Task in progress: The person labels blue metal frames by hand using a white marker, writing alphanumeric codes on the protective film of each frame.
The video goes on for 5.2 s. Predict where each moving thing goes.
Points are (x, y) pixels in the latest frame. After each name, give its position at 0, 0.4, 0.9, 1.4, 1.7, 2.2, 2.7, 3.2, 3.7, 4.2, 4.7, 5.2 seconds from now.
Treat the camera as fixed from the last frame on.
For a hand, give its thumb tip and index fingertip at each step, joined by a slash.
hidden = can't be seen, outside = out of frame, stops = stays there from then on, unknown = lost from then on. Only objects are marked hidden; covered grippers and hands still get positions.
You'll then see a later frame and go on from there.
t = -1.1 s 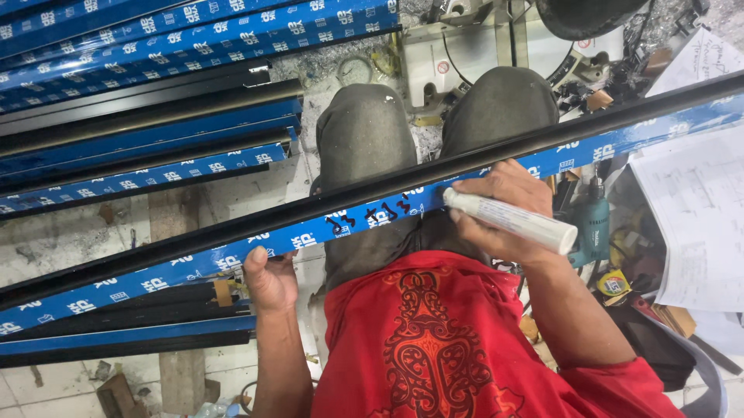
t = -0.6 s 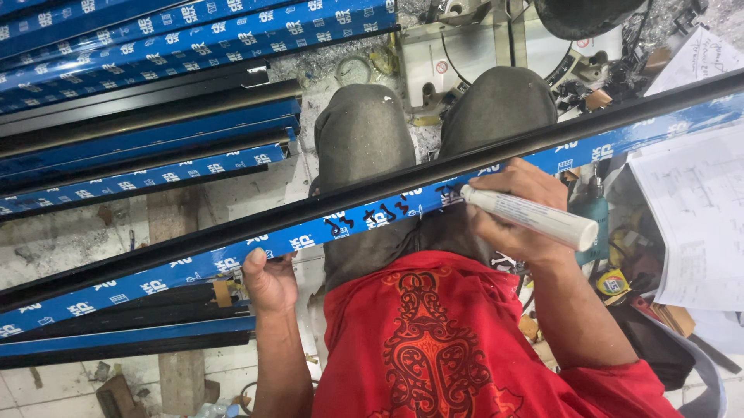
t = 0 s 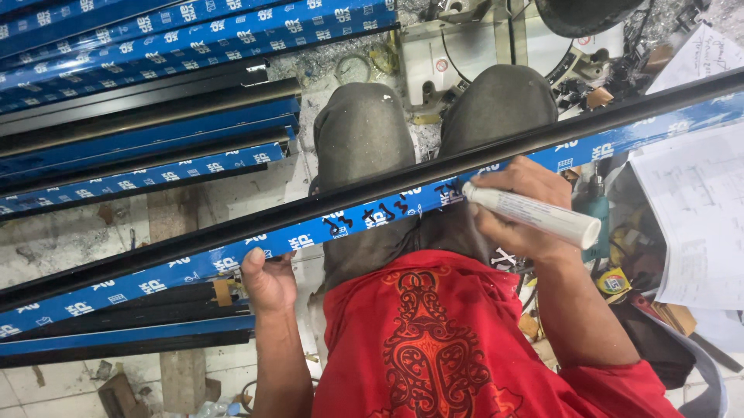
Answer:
long black metal frame with blue film: (378, 202) (377, 203) (374, 203) (370, 201) (366, 202) (363, 203) (360, 203) (357, 200) (308, 213) stops
white marker: (531, 212) (534, 212) (551, 210) (580, 199) (566, 202) (597, 196) (591, 198) (628, 189) (589, 193) (590, 191) (602, 189) (617, 184)
left hand: (265, 248)/(266, 239) (264, 249)/(268, 242) (259, 246)/(267, 241) (254, 246)/(264, 241) (253, 244)/(259, 237) (253, 241)/(258, 232) (251, 242)/(258, 237) (254, 245)/(255, 226) (205, 253)/(215, 222) (211, 252)/(212, 221) (211, 255)/(217, 225) (210, 254)/(211, 223)
right hand: (470, 200)/(474, 188) (478, 202)/(477, 191) (485, 202)/(489, 184) (509, 191)/(517, 172) (504, 189)/(507, 175) (525, 184)/(532, 163) (522, 187)/(531, 172) (563, 171)/(571, 154) (529, 180)/(529, 169) (531, 171)/(532, 164) (545, 172)/(546, 164) (554, 167)/(555, 160)

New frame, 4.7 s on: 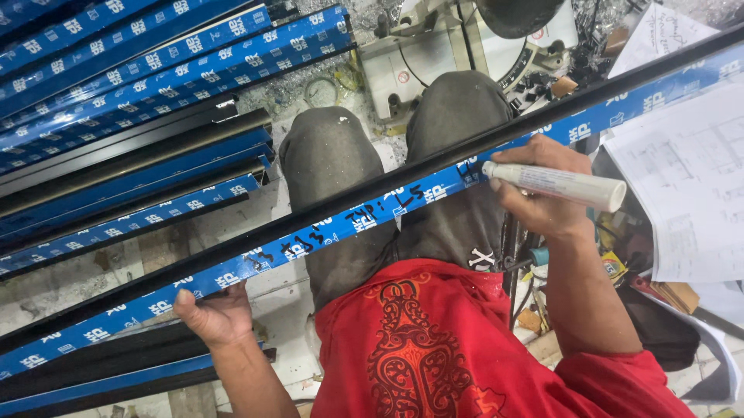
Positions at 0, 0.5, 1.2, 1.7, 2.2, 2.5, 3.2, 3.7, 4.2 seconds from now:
long black metal frame with blue film: (298, 236) (294, 237) (294, 237) (284, 232) (179, 244) (13, 285) outside outside (38, 278)
white marker: (552, 183) (567, 177) (573, 173) (631, 147) (544, 193) (350, 229) (144, 193) (174, 194) (189, 216)
left hand: (189, 292)/(195, 262) (188, 292)/(190, 261) (188, 291)/(193, 260) (180, 282)/(189, 259) (156, 291)/(180, 261) (169, 250)/(175, 250) (5, 226)/(43, 228) (112, 288)/(132, 295) (161, 338)/(162, 364)
right hand: (498, 173)/(496, 166) (506, 167)/(506, 160) (517, 168)/(514, 159) (592, 130)/(623, 91) (502, 193)/(504, 143) (366, 225)/(322, 196) (156, 192)/(112, 176) (186, 192)/(151, 179) (182, 230)/(158, 194)

